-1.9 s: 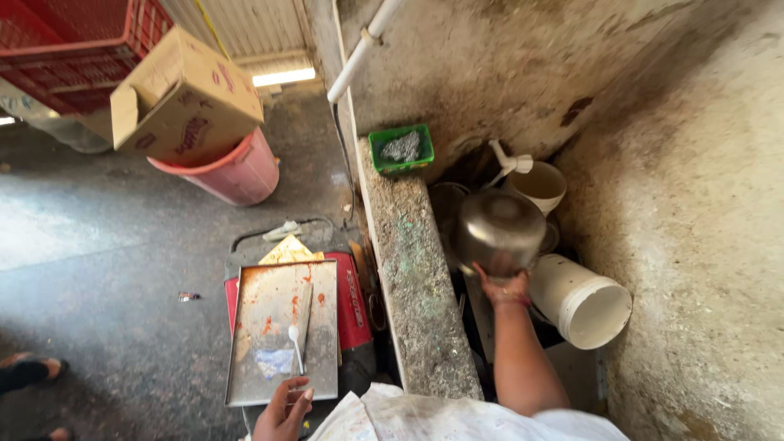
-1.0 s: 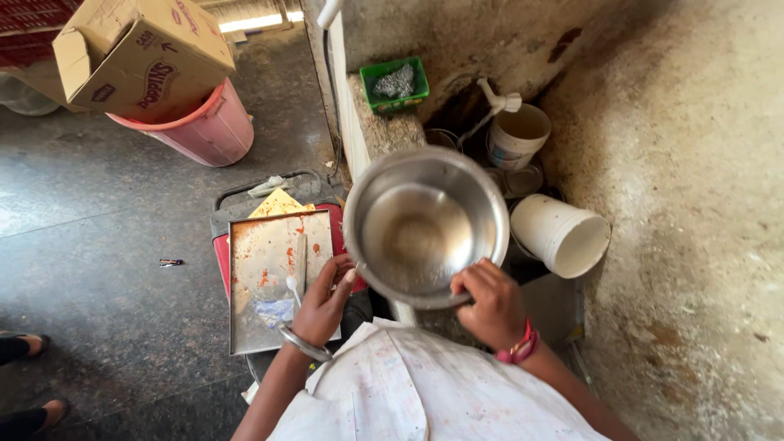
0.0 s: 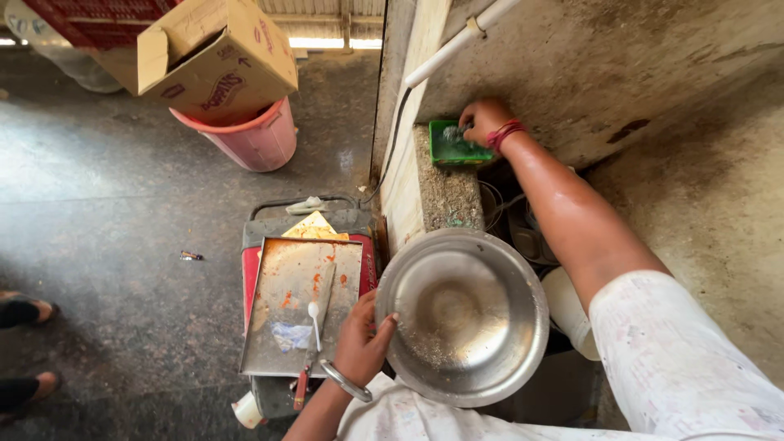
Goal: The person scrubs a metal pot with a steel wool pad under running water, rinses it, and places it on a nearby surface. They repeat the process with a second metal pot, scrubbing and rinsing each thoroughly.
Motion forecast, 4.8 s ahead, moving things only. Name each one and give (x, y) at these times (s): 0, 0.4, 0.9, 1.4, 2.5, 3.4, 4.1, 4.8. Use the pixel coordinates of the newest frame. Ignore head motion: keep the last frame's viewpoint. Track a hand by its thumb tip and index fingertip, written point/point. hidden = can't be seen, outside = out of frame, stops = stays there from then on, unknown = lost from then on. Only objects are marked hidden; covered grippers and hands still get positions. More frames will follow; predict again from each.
steel pot: (462, 316) (469, 310) (486, 306) (516, 347) (516, 304) (521, 292) (513, 299) (519, 301)
steel wool pad: (456, 135) (466, 125) (538, 327) hidden hidden hidden hidden (480, 336)
left hand: (394, 315)/(394, 302) (404, 297)/(408, 274) (461, 264)/(469, 242) (507, 306)/(559, 296) (557, 279)/(599, 276) (565, 256)/(598, 257) (580, 288)/(608, 286) (528, 282)/(556, 236)
right hand: (454, 137)/(449, 125) (461, 127)/(458, 113) (559, 332)/(548, 312) (458, 339)/(455, 319) (477, 361)/(495, 324) (477, 345)/(494, 317) (485, 313)/(494, 278) (468, 336)/(485, 312)

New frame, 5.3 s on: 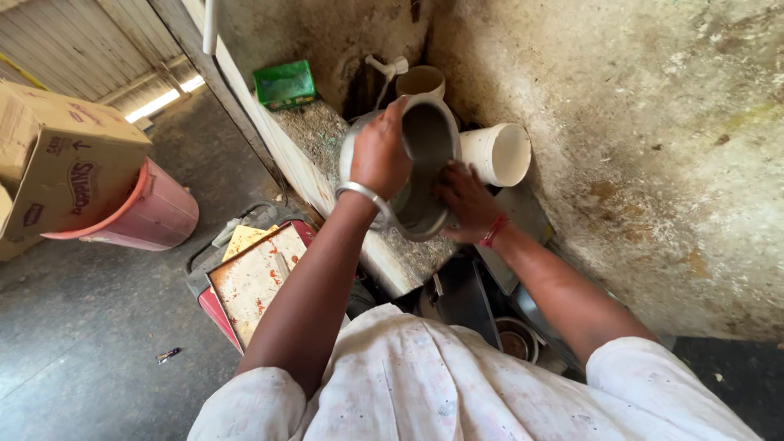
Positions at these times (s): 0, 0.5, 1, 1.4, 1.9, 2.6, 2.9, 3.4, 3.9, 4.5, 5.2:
steel pot: (402, 169) (397, 181) (395, 180) (398, 179) (388, 179) (394, 184) (400, 176) (399, 180) stops
left hand: (392, 140)/(402, 100) (425, 137)/(430, 128) (426, 132)/(448, 123) (424, 140)/(451, 132) (443, 142)/(405, 110) (399, 138)/(421, 116) (408, 134)/(432, 112) (411, 132)/(431, 115) (409, 127)/(431, 111) (396, 128)/(418, 108) (424, 134)/(434, 121)
right hand: (438, 232)/(433, 190) (421, 220)/(400, 204) (373, 215)/(364, 205) (351, 217)/(337, 204) (391, 240)/(374, 218) (415, 212)/(404, 190) (361, 215)/(347, 209) (374, 195)/(360, 190) (393, 161)/(383, 154) (374, 153)/(367, 142) (389, 170)/(381, 162)

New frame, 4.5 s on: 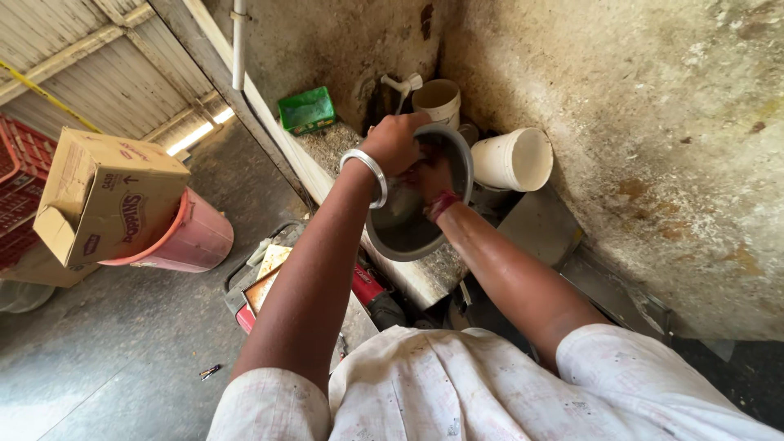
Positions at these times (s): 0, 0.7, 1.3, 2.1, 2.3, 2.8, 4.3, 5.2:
steel pot: (415, 191) (418, 196) (420, 190) (428, 185) (427, 184) (426, 181) (414, 179) (407, 177)
left hand: (413, 142)/(434, 121) (441, 146)/(450, 132) (438, 142)/(448, 127) (454, 136)/(468, 120) (456, 134)/(466, 118) (450, 130)/(461, 111) (425, 131)/(448, 117) (404, 128)/(423, 112)
right hand: (394, 167)/(387, 157) (409, 182)/(401, 175) (374, 206)/(366, 195) (419, 181)/(413, 177) (409, 188)/(405, 183) (406, 189)/(402, 185) (399, 187)/(396, 184) (369, 184)/(366, 183)

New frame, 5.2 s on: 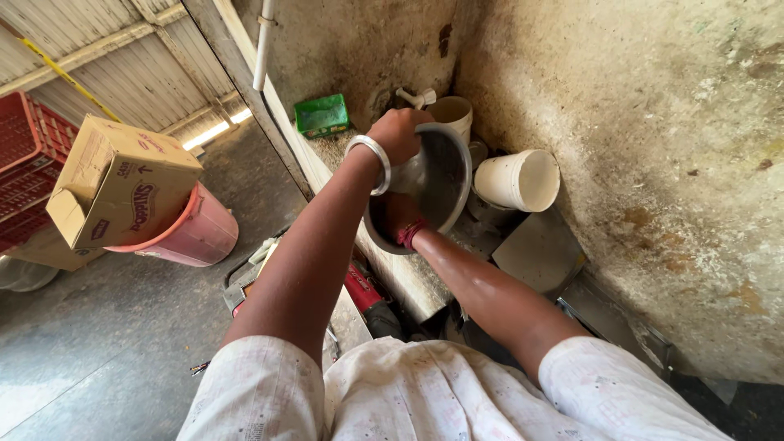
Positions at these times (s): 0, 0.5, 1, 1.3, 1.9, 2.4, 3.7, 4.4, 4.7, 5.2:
steel pot: (414, 187) (408, 187) (411, 186) (411, 186) (419, 187) (416, 184) (419, 195) (419, 188) (417, 191) (431, 206)
steel wool pad: hidden hidden hidden hidden hidden (424, 228) (465, 186) (497, 203) (510, 210) (531, 221)
left hand: (415, 140)/(435, 126) (423, 137)/(419, 130) (435, 129)/(432, 127) (433, 125)/(429, 126) (437, 131)/(438, 129) (434, 125)/(436, 117) (439, 121)/(448, 133) (454, 118)/(448, 110) (444, 127)/(435, 101) (465, 166)/(450, 139)
right hand: (377, 192)/(373, 191) (389, 190)/(386, 165) (402, 213)/(396, 173) (374, 226)/(359, 203) (371, 231)/(369, 213) (421, 245)/(417, 214) (465, 175)/(473, 150) (423, 211)/(417, 177) (463, 262)/(431, 252) (534, 230)/(530, 202)

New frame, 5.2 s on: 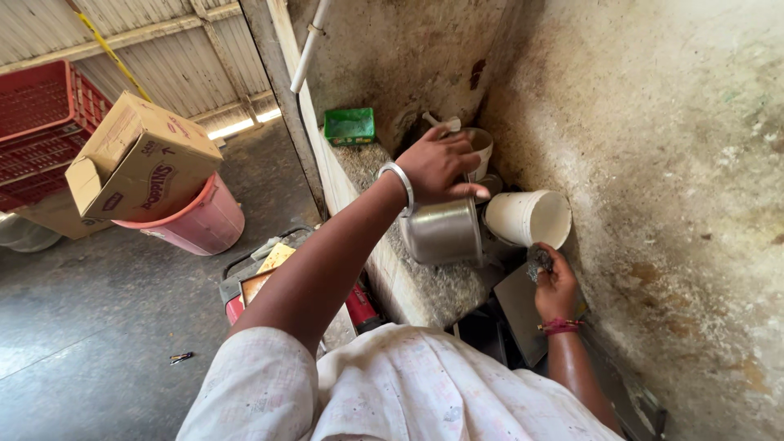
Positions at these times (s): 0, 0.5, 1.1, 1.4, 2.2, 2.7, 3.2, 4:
steel pot: (443, 229) (432, 212) (432, 219) (426, 219) (424, 199) (417, 180) (419, 204) (410, 193)
steel wool pad: (539, 261) (506, 188) (455, 172) (451, 183) (438, 216) (405, 218) (426, 222) hidden
left hand: (484, 195)/(471, 167) (443, 172)/(426, 182) (451, 187)/(437, 187) (450, 181)/(435, 171) (424, 219)/(425, 202) (399, 181)/(407, 182) (413, 175)/(411, 180) (427, 196)/(416, 195)
right hand: (540, 270)/(540, 242) (511, 199)/(506, 178) (461, 181)/(450, 163) (457, 206)/(454, 173) (453, 226)/(442, 197) (420, 243)/(399, 223) (435, 235)/(421, 215) (443, 182)/(435, 159)

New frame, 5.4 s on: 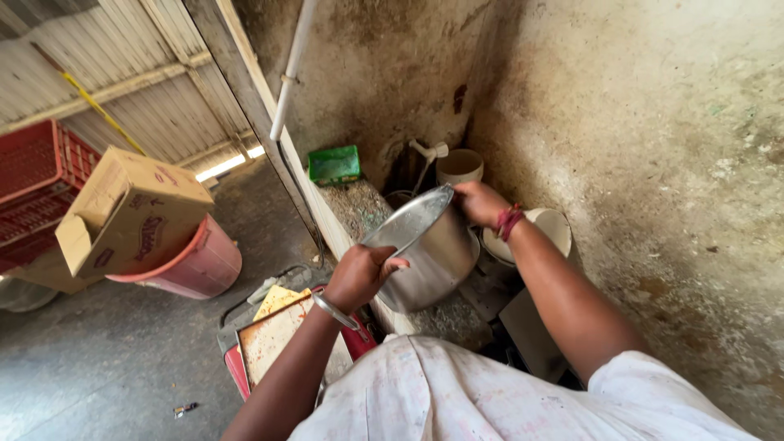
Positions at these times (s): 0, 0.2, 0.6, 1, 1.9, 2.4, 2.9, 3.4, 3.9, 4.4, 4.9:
steel pot: (420, 251) (419, 240) (422, 234) (401, 234) (398, 228) (406, 226) (403, 223) (405, 225) (397, 223) stops
steel wool pad: hidden (445, 217) (441, 179) (447, 219) (419, 224) (422, 224) (425, 214) stops
left hand: (409, 264)/(388, 269) (412, 241)/(397, 249) (410, 224)/(404, 239) (373, 219)/(365, 242) (373, 214)/(366, 240) (377, 230)/(370, 260) (371, 255)/(375, 257) (372, 257)/(376, 258) (381, 254)/(359, 229) (412, 266)/(377, 215) (407, 315)/(312, 198)
right hand: (457, 196)/(444, 186) (441, 237)/(428, 208) (454, 193)/(441, 171) (452, 233)/(443, 206) (430, 227)/(410, 214) (430, 230)/(414, 216) stops

